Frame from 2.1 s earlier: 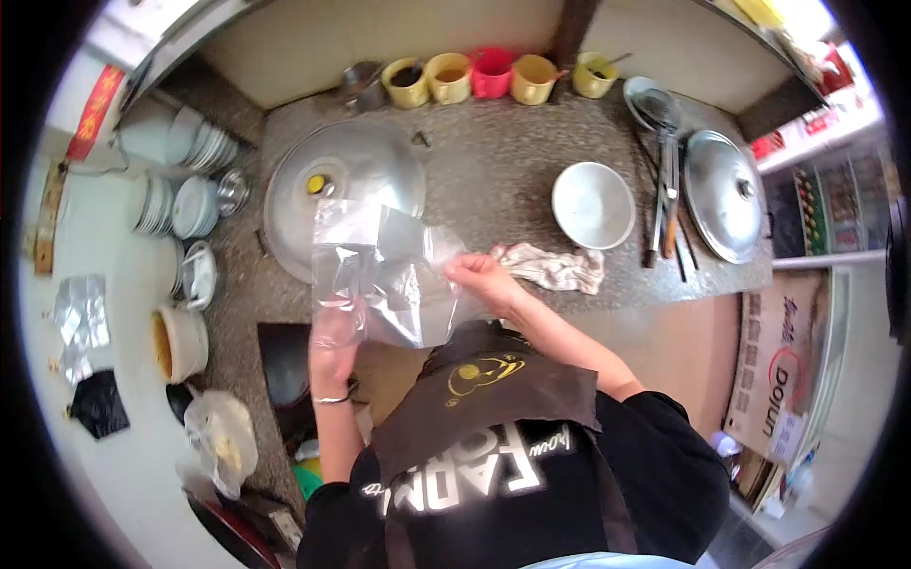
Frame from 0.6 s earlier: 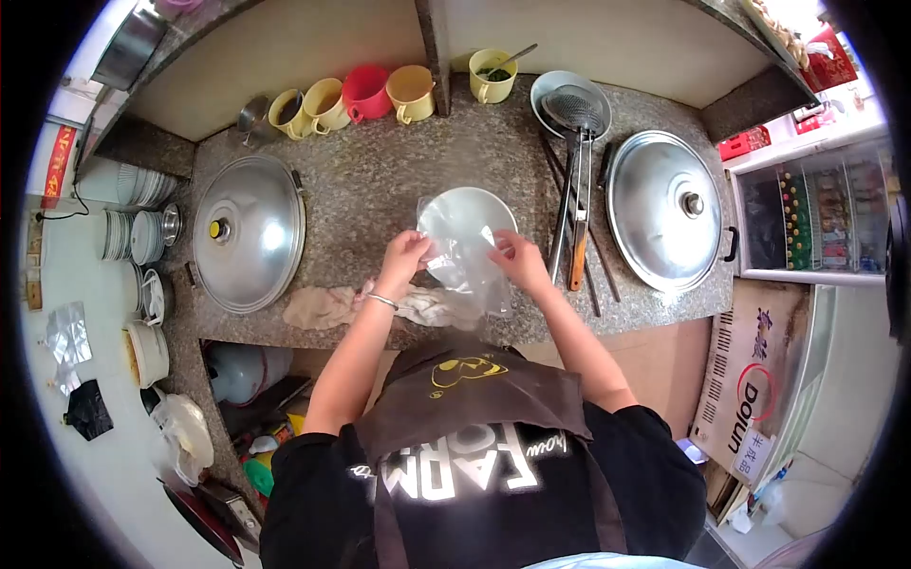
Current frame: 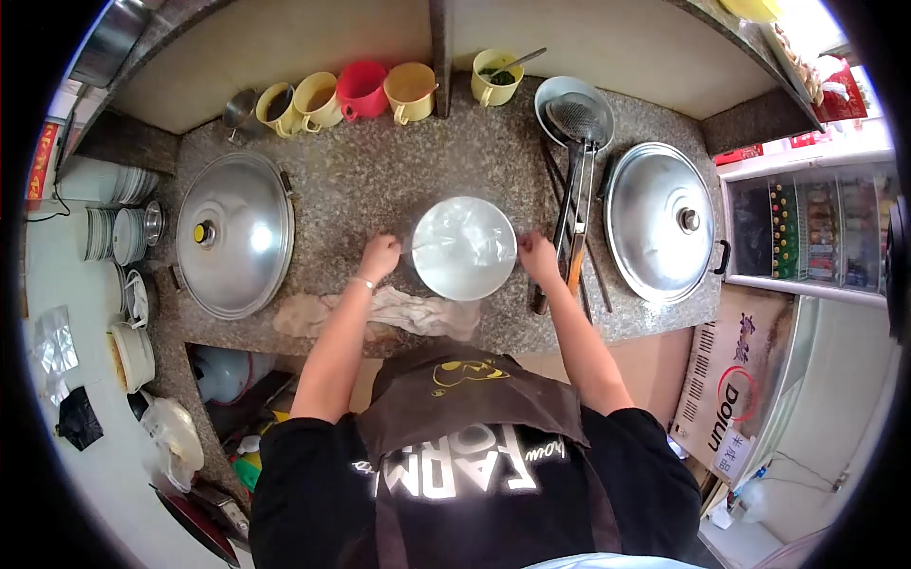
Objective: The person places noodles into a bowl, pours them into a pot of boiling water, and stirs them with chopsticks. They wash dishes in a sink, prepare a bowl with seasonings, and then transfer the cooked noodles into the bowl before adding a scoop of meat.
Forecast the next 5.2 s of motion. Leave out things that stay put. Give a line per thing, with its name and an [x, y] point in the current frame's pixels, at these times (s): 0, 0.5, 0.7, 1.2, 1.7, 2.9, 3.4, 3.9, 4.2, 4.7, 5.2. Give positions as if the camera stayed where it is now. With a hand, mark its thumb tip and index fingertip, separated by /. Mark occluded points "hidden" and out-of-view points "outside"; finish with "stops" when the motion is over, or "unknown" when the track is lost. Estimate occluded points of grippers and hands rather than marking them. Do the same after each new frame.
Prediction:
orange-yellow seasoning mug: [410, 90] [410, 90] [410, 90] [410, 90] [411, 163] [422, 255] [444, 259] [412, 250] [445, 271] [406, 258] [385, 258]
small orange spoon: [424, 92] [424, 92] [424, 92] [424, 92] [447, 161] [453, 274] [470, 286] [522, 271] [467, 284] [493, 276] [498, 265]
left hand: [403, 244]/[399, 242] [428, 297]/[420, 275] [413, 279]/[406, 259] [410, 115]/[399, 109] [401, 214]/[398, 221] [398, 306]/[391, 305] [424, 308]/[412, 310] [396, 291]/[390, 291] [422, 315]/[414, 309] [387, 298]/[381, 301] [367, 297]/[363, 299]
right hand: [518, 245]/[523, 241] [522, 273]/[525, 264] [526, 253]/[531, 244] [534, 287]/[541, 274] [472, 221]/[489, 190] [473, 285]/[468, 277] [499, 290]/[485, 288] [546, 296]/[539, 287] [489, 296]/[484, 288] [539, 284]/[527, 280] [523, 278]/[519, 273]

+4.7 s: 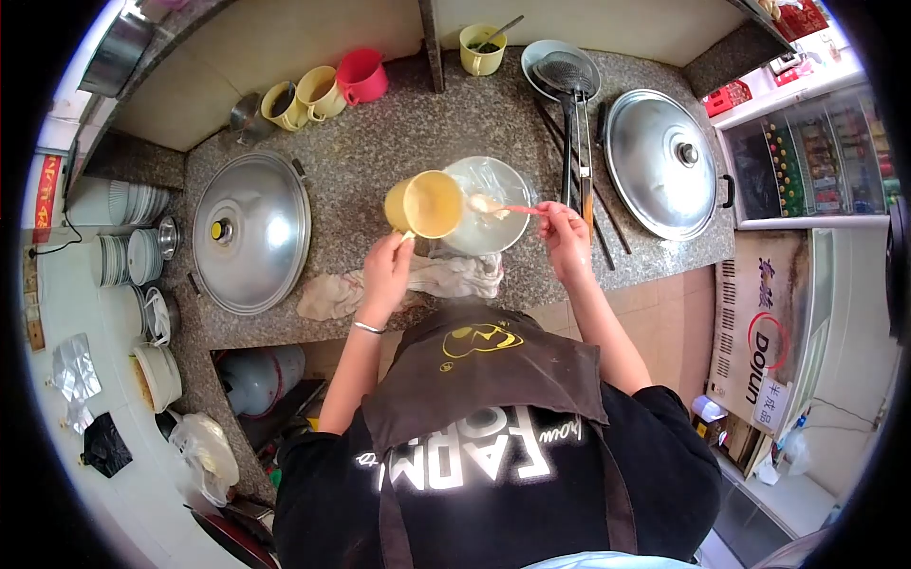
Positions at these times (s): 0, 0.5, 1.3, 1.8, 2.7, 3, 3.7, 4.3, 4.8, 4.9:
orange-yellow seasoning mug: [424, 205] [403, 209] [403, 129] [407, 61] stops
small orange spoon: [510, 208] [512, 205] [404, 138] [403, 65] stops
yellow mug of dark sauce: [285, 105] [285, 105] [285, 105] [285, 105] [263, 104] [305, 140] [446, 224] [422, 230] stops
dark blue spoon: [288, 91] [288, 91] [288, 91] [288, 91] [279, 88] [334, 133] [492, 217] [507, 208] [507, 196] [484, 208]
left hand: [411, 242]/[404, 248] [390, 244]/[386, 250] [382, 149]/[388, 167] [356, 105]/[329, 103] [267, 134]/[270, 138] [294, 193]/[302, 190] [426, 264]/[425, 260] [403, 272]/[402, 269] [395, 277]/[397, 275] [400, 278]/[403, 277]
right hand: [555, 208]/[542, 206] [539, 212]/[534, 209] [562, 200]/[559, 189] [563, 251]/[561, 245] [566, 229]/[565, 224] [478, 173]/[479, 156] [511, 221]/[511, 220] [558, 214]/[553, 216] [567, 207]/[563, 209] [540, 212]/[536, 214]

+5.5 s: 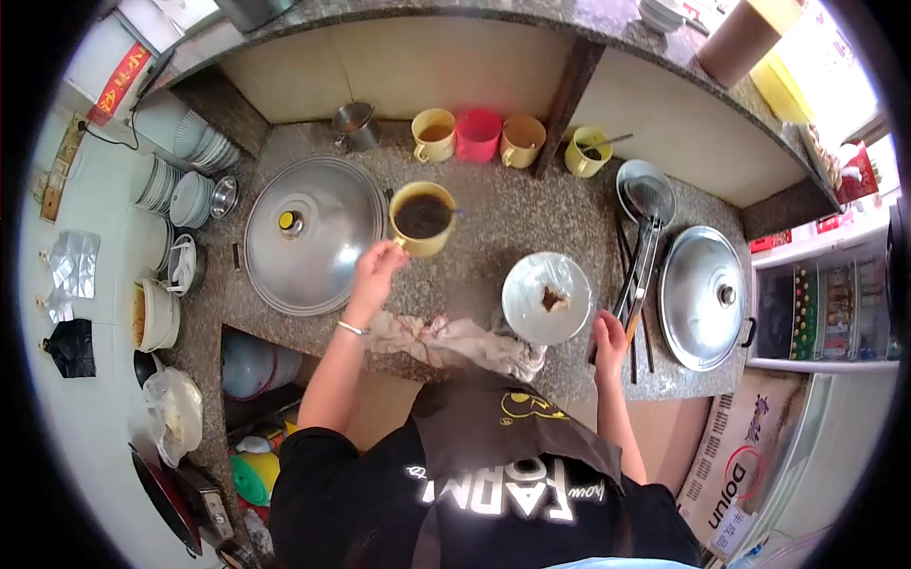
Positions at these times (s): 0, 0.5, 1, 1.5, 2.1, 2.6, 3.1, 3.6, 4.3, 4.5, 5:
yellow mug of dark sauce: [423, 216] [384, 134] stops
dark blue spoon: [448, 212] [418, 157] [400, 123] stops
yellow mug of scallions: [588, 152] [588, 152] [588, 152] [588, 152] [592, 227] [547, 269] [538, 286] [516, 262] [583, 177] [590, 163] [590, 163]
thin metal spoon: [611, 141] [611, 141] [611, 141] [611, 141] [615, 244] [577, 298] [582, 318] [600, 299] [590, 186] [597, 170] [597, 170]
left hand: [396, 249]/[402, 249] [377, 150]/[379, 150] [386, 147]/[387, 147] [575, 183]/[566, 167] [577, 240]/[570, 241] [530, 290]/[525, 286] [511, 313]/[504, 313] [493, 288]/[488, 291] [581, 204]/[574, 193] [575, 212]/[558, 189] [360, 268]/[351, 256]
right hand: [595, 323]/[595, 314] [595, 313]/[568, 309] [618, 329]/[601, 326] [629, 336]/[617, 331] [629, 275]/[644, 262] [604, 308]/[594, 303] [624, 331]/[609, 325] [631, 332]/[627, 323] [616, 356]/[630, 343] [609, 348]/[631, 331] [629, 345]/[639, 334]

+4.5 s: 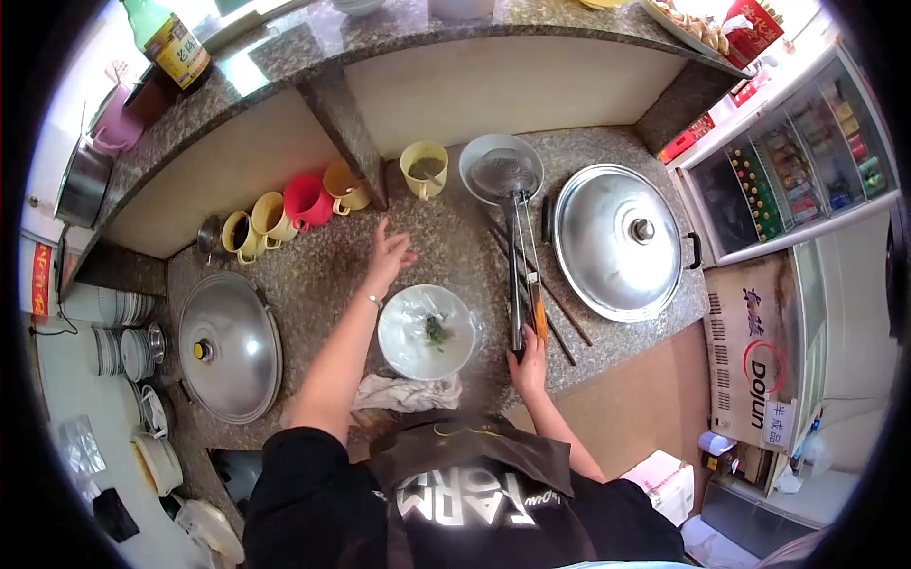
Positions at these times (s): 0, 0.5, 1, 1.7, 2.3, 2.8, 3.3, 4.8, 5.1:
long black ladle: [514, 259] [532, 248] [490, 319] [271, 380] [271, 389] [354, 420] [442, 455] [407, 438] [308, 421]
large metal lid with yellow knob: [228, 349] [228, 349] [228, 351] [156, 429] [181, 465] [206, 380] [222, 357] stops
left hand: [407, 240]/[388, 222] [256, 374]/[247, 366] [200, 358]/[190, 347] [123, 450]/[115, 442] [151, 477]/[144, 470] [177, 393]/[171, 379] [196, 369]/[192, 355] [188, 367]/[182, 356] [180, 370]/[175, 358]
right hand: [512, 354]/[528, 328] [531, 343]/[541, 326] [453, 442]/[464, 426] [262, 429]/[263, 411] [274, 437]/[274, 431] [374, 531]/[376, 505] [430, 544]/[446, 521] [413, 544]/[424, 519] [344, 520]/[348, 494]

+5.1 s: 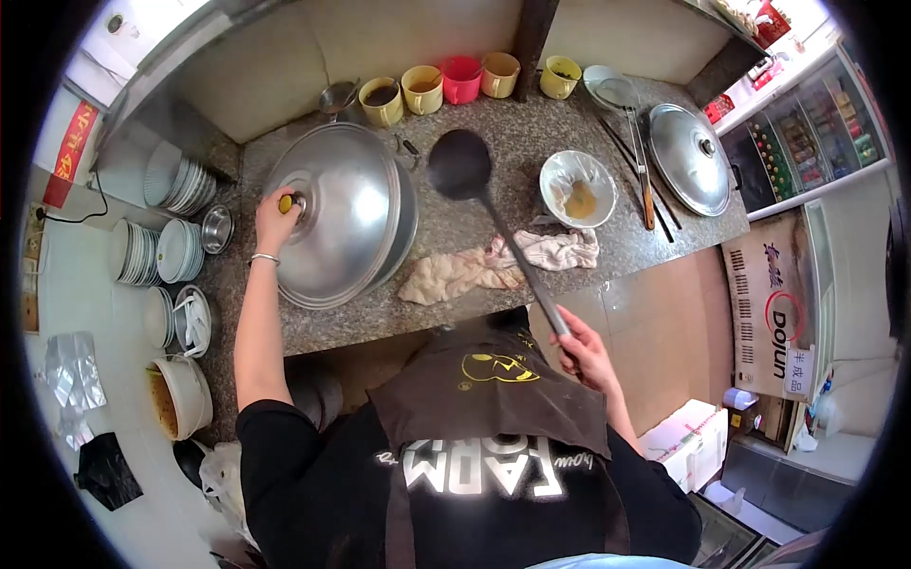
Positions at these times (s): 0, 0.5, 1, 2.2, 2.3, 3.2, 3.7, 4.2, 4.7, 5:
long black ladle: [504, 235] [555, 231] [629, 233] [649, 138] [646, 140] stops
steel pot of minced meat: hidden hidden outside outside outside outside outside [254, 79] [438, 251] [473, 248]
large steel serving spoon: hidden hidden hidden hidden hidden hidden outside [276, 43] [465, 273] [499, 272]
left hand: [295, 206]/[290, 192] [318, 206]/[314, 193] [328, 202]/[325, 187] [460, 317]/[439, 313] [461, 318]/[444, 315] [281, 0]/[279, 15] outside [196, 117]/[187, 126] [404, 279]/[391, 286] [421, 254]/[413, 254]
right hand: [564, 336]/[560, 306] [593, 332]/[589, 305] [636, 342]/[650, 317] [673, 199]/[679, 184] [672, 204]/[679, 188] [671, 226]/[671, 219] [635, 256]/[638, 253] [543, 207]/[541, 208] [487, 245]/[495, 245] [512, 249]/[521, 254]

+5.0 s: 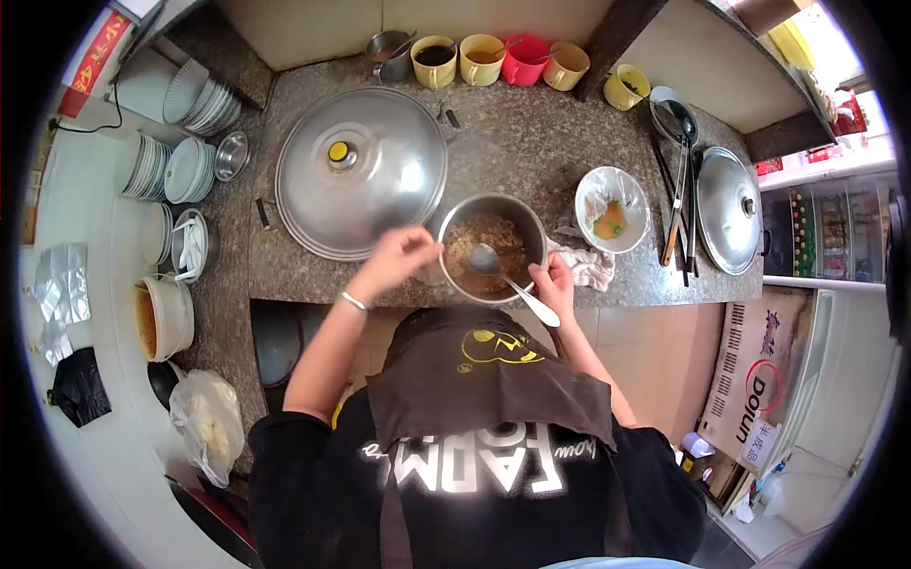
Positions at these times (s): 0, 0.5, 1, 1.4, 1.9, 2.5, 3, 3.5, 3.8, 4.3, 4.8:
large metal lid with yellow knob: [360, 172] [357, 169] [226, 260] [251, 379] [266, 397] [272, 411] [255, 389] [242, 276] [316, 195] [354, 174] [393, 189]
steel pot of minced meat: [492, 249] [543, 250] [489, 211] [392, 209] [352, 187] [348, 189] [329, 191] hidden hidden hidden hidden
large steel serving spoon: [512, 284] [558, 285] [512, 239] [423, 224] hidden hidden hidden hidden hidden hidden hidden
left hand: [437, 248]/[428, 245] [347, 151]/[345, 135] [188, 279]/[177, 266] [223, 397]/[212, 391] [244, 429]/[232, 425] [261, 448]/[249, 442] [244, 425]/[232, 418] [216, 282]/[209, 270] [309, 166]/[314, 156] [344, 158]/[348, 148] [422, 232]/[416, 210]
right hand: [532, 264]/[540, 273] [578, 274]/[585, 281] [533, 223]/[543, 226] [431, 197]/[440, 199] [371, 180]/[377, 176] [361, 200]/[366, 188] [356, 204]/[357, 201] [412, 209]/[407, 207] [527, 278]/[523, 269] [561, 354]/[556, 349] [597, 335]/[592, 328]

